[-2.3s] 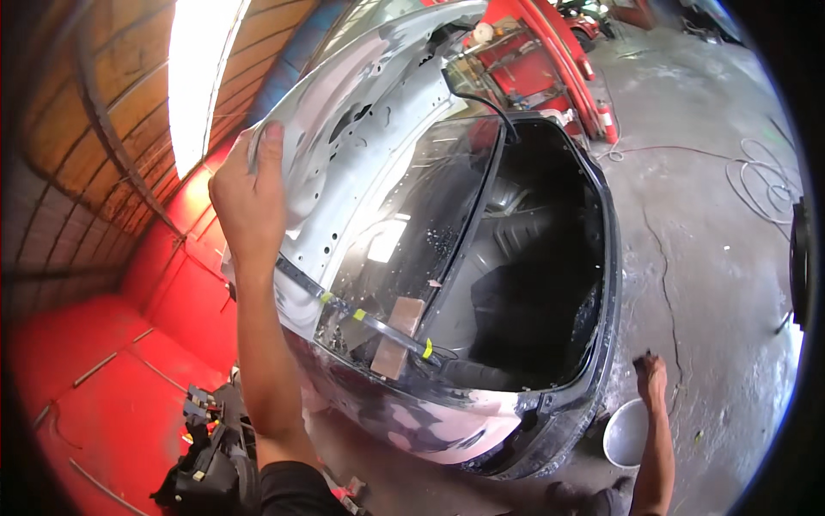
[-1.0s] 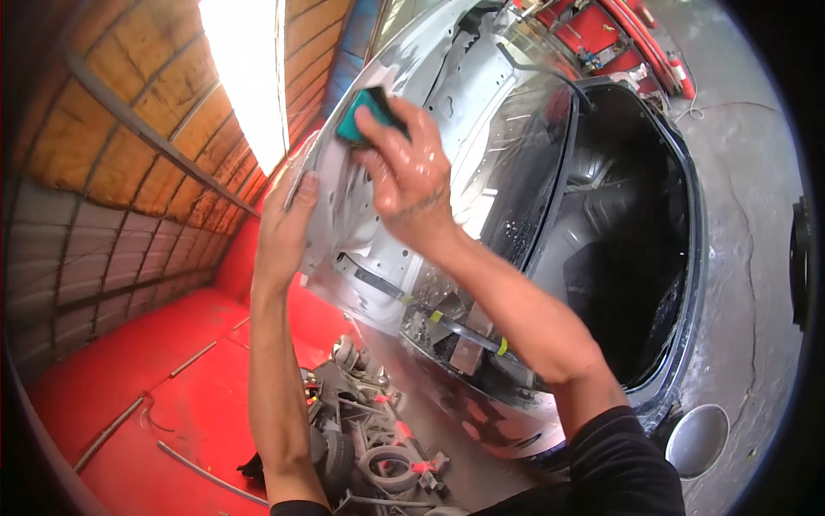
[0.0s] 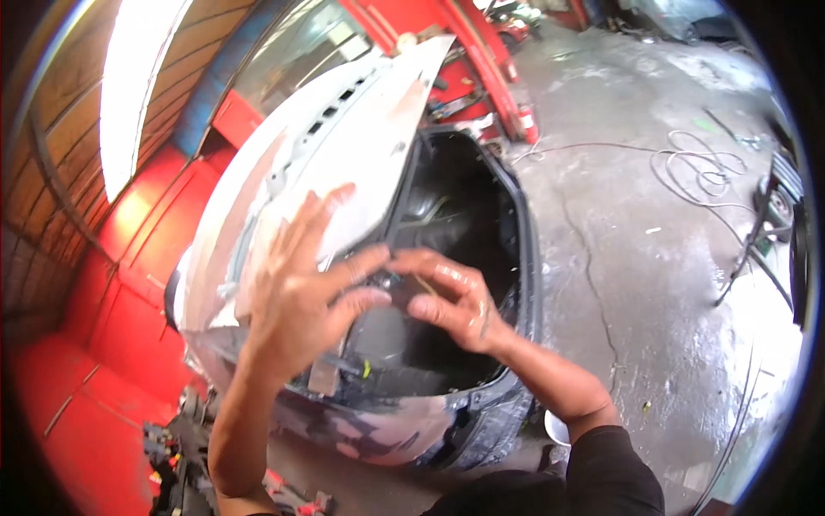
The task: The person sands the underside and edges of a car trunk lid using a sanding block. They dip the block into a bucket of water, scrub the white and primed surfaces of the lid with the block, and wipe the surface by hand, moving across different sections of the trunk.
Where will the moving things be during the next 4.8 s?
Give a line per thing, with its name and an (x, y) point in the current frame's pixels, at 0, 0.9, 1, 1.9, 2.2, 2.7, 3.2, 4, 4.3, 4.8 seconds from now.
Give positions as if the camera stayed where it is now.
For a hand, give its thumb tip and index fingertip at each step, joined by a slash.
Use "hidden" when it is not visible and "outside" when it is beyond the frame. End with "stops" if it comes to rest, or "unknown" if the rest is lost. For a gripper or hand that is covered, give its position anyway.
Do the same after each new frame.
teal sanding block with black sandpaper: (397, 284) (482, 338) (484, 339) (484, 336) (493, 316) (479, 314) (509, 301) (496, 301) (494, 304) (495, 318)
white primed car trunk lid: (309, 187) (369, 188) (375, 190) (393, 200) (399, 192) (381, 209) (376, 232) (379, 228) (379, 229) (391, 222)
left hand: (377, 297)/(380, 248) (449, 334)/(443, 321) (449, 334)/(445, 322) (449, 329)/(454, 320) (454, 334)/(460, 308) (467, 355)/(452, 275) (497, 347)/(488, 271) (462, 340)/(481, 284) (468, 343)/(480, 280) (484, 356)/(473, 291)
right hand: (409, 309)/(393, 268) (499, 344)/(461, 332) (501, 346)/(463, 333) (504, 354)/(473, 336) (504, 360)/(499, 313) (491, 350)/(491, 311) (513, 335)/(501, 304) (509, 321)/(499, 302) (511, 327)/(498, 306) (494, 362)/(505, 305)

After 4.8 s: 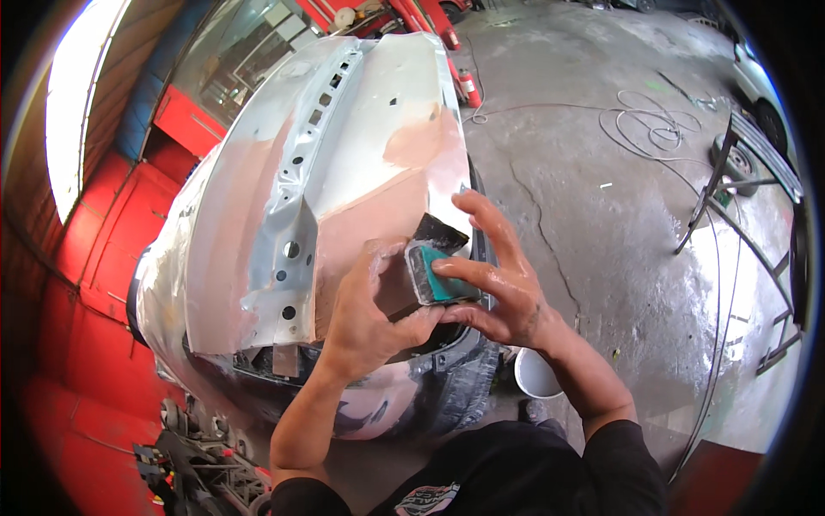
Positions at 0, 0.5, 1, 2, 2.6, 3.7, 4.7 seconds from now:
teal sanding block with black sandpaper: (438, 268) (498, 202) (329, 134) (262, 121) (282, 82) (263, 88) (219, 131)
white primed car trunk lid: (325, 187) (337, 167) (260, 162) (236, 204) (226, 186) (213, 192) (211, 194)
left hand: (433, 308)/(414, 245) (372, 305)/(364, 224) (230, 243)/(199, 192) (192, 217)/(184, 205) (166, 219)/(155, 210) (161, 211)/(154, 193) (154, 211)/(144, 195)
right hand: (444, 313)/(446, 254) (486, 234)/(499, 197) (314, 162)/(326, 128) (251, 152)/(261, 127) (267, 104)/(273, 87) (237, 109)/(249, 82) (217, 148)/(225, 120)

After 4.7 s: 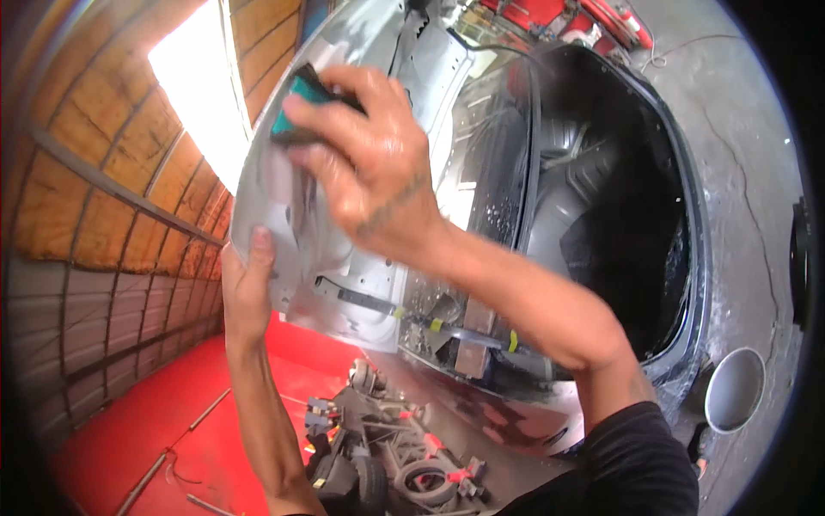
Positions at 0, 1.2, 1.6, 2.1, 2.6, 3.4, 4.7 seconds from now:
teal sanding block with black sandpaper: (303, 108) (276, 120) (301, 56) (285, 119) (318, 40) (292, 83) (392, 42)
white primed car trunk lid: (348, 181) (328, 185) (332, 174) (333, 182) (332, 171) (330, 179) (357, 131)
left hand: (263, 218)/(266, 196) (255, 223)/(262, 199) (256, 225)/(261, 199) (260, 221)/(258, 201) (261, 216)/(256, 190) (258, 221)/(260, 197) (253, 234)/(262, 220)
right hand: (308, 130)/(307, 92) (299, 125)/(295, 92) (305, 106)/(303, 74) (292, 138)/(284, 100) (306, 111)/(303, 76) (291, 124)/(284, 87) (395, 57)/outside

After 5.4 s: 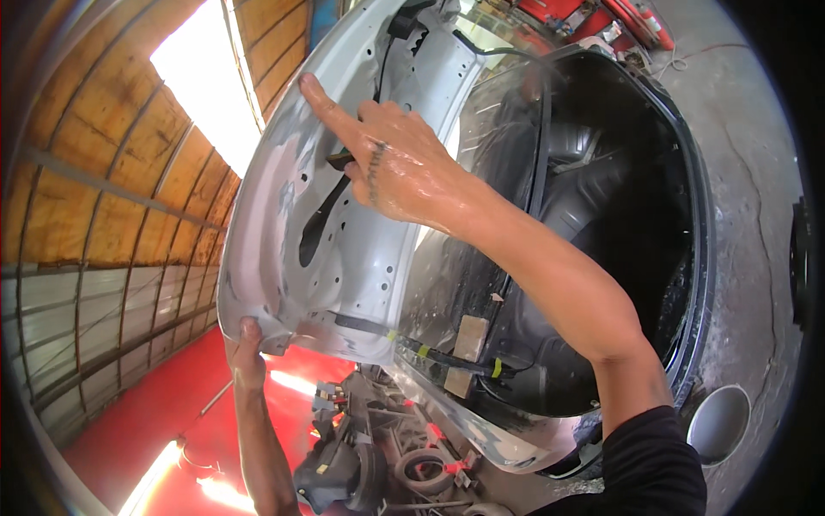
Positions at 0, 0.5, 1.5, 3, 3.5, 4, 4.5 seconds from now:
teal sanding block with black sandpaper: (340, 159) (307, 135) (274, 145) (279, 128) (245, 215) (265, 156) (243, 193)
white primed car trunk lid: (333, 206) (329, 228) (322, 264) (314, 247) (311, 252) (304, 252) (288, 282)
left hand: (242, 320)/(239, 291) (256, 305)/(268, 277) (257, 298)/(262, 251) (245, 291)/(252, 253) (238, 285)/(243, 254) (235, 286)/(242, 250) (228, 292)/(247, 257)
right hand: (362, 163)/(320, 82) (318, 168)/(314, 135) (277, 189)/(267, 164) (276, 177)/(272, 154) (260, 235)/(252, 217) (259, 187)/(252, 168) (247, 205)/(237, 180)

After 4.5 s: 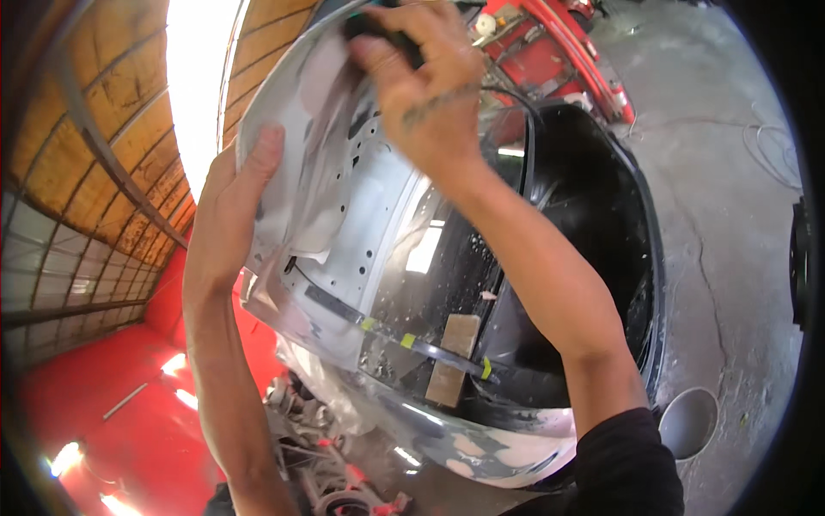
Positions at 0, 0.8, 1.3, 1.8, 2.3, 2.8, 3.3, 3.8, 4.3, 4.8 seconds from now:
teal sanding block with black sandpaper: (380, 28) (357, 88) (362, 78) (346, 105) (358, 65) (286, 80) (294, 74) (629, 252) (684, 437) (673, 446)
white primed car trunk lid: (346, 168) (318, 159) (301, 160) (300, 161) (317, 159) (313, 166) (314, 161) (353, 186) (486, 175) (563, 175)
left hand: (275, 131)/(277, 137) (248, 152)/(257, 164) (236, 159)/(241, 171) (234, 159)/(243, 172) (231, 162)/(239, 175) (219, 165)/(237, 184) (228, 156)/(244, 182) (287, 134)/(267, 137) unknown
right hand: (368, 45)/(389, 12) (384, 94)/(292, 78) (374, 84)/(309, 41) (351, 110)/(324, 52) (352, 82)/(352, 50) (295, 91)/(294, 68) (295, 94)/(300, 64) (623, 260)/(625, 246) (684, 433)/(687, 431) (675, 447)/(675, 443)

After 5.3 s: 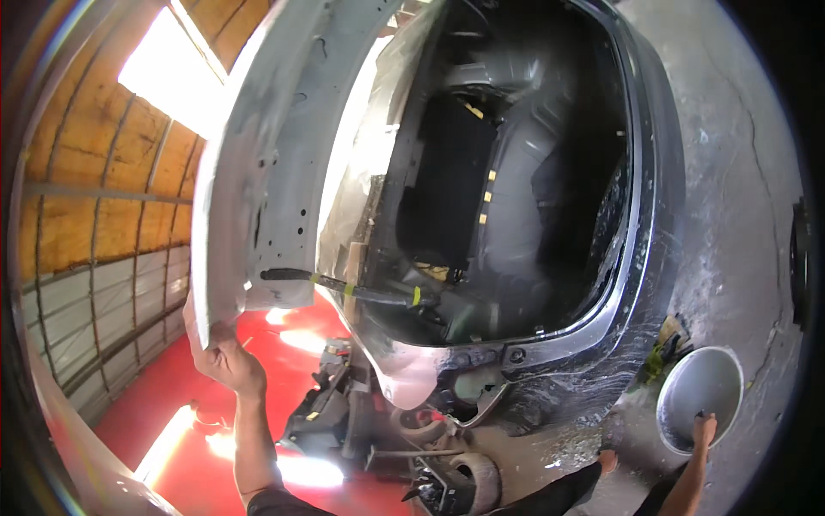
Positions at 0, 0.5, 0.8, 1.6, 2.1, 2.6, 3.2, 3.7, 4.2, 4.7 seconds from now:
teal sanding block with black sandpaper: (703, 415) (563, 227) (146, 186) (134, 159) (132, 173) (138, 199) (137, 196) (132, 172) (132, 162) (137, 201)
white primed car trunk lid: (264, 168) (217, 177) (195, 201) (190, 206) (193, 202) (197, 201) (198, 202) (196, 197) (200, 191) (203, 201)
left hand: (204, 336)/(205, 315) (164, 242)/(180, 226) (155, 231)/(173, 208) (153, 234)/(173, 213) stops
right hand: (698, 412)/(700, 414) (561, 258)/(577, 234) (162, 202)/(145, 183) (146, 180)/(137, 168) (144, 187)/(134, 177) (145, 203)/(139, 191) (143, 197)/(134, 186) (145, 184)/(137, 173) (145, 183)/(136, 171) (145, 201)/(135, 188)

